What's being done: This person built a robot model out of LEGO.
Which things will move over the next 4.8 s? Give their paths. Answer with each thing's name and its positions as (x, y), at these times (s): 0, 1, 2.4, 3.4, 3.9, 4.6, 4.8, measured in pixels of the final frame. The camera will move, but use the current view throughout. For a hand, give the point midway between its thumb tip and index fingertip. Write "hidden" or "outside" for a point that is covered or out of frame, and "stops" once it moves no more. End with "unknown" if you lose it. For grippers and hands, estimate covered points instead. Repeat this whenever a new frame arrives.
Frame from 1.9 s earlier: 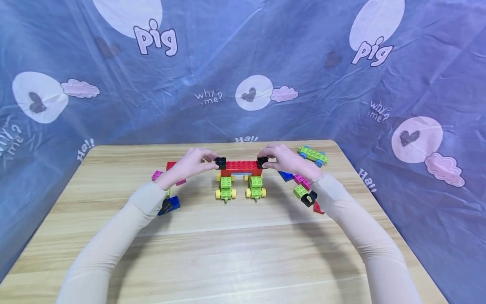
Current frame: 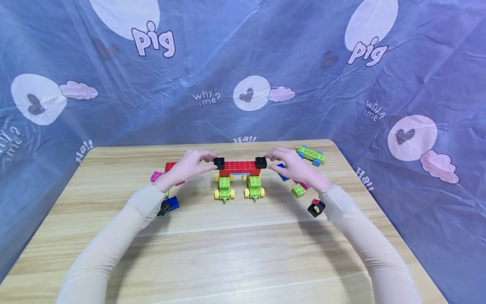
small lime green square brick: hidden (163, 194) (162, 193) (181, 159) (217, 155) (234, 158) (234, 159)
left hand: (220, 162) (210, 164) (163, 195) (179, 161) (218, 155) (236, 158) (237, 160)

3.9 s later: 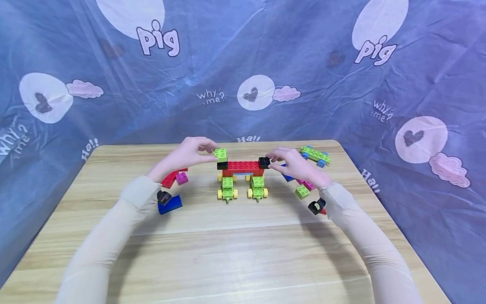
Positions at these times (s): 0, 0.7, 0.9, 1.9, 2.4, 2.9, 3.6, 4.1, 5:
small lime green square brick: (220, 155) (238, 158) (238, 159) stops
left hand: (222, 155) (240, 158) stops

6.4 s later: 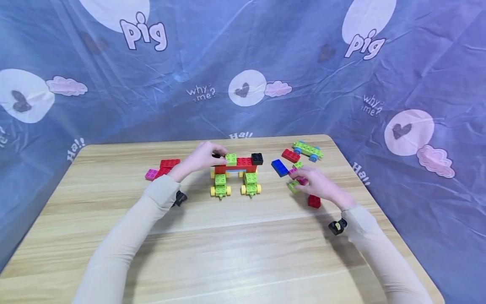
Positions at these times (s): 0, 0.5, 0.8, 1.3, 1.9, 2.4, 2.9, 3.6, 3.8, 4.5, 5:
small lime green square brick: (293, 187) (294, 189) (291, 187) (283, 163) (262, 151) (247, 156) (241, 158) stops
right hand: (298, 184) (299, 190) (296, 189) (288, 164) (267, 152) (249, 156) (245, 159) stops

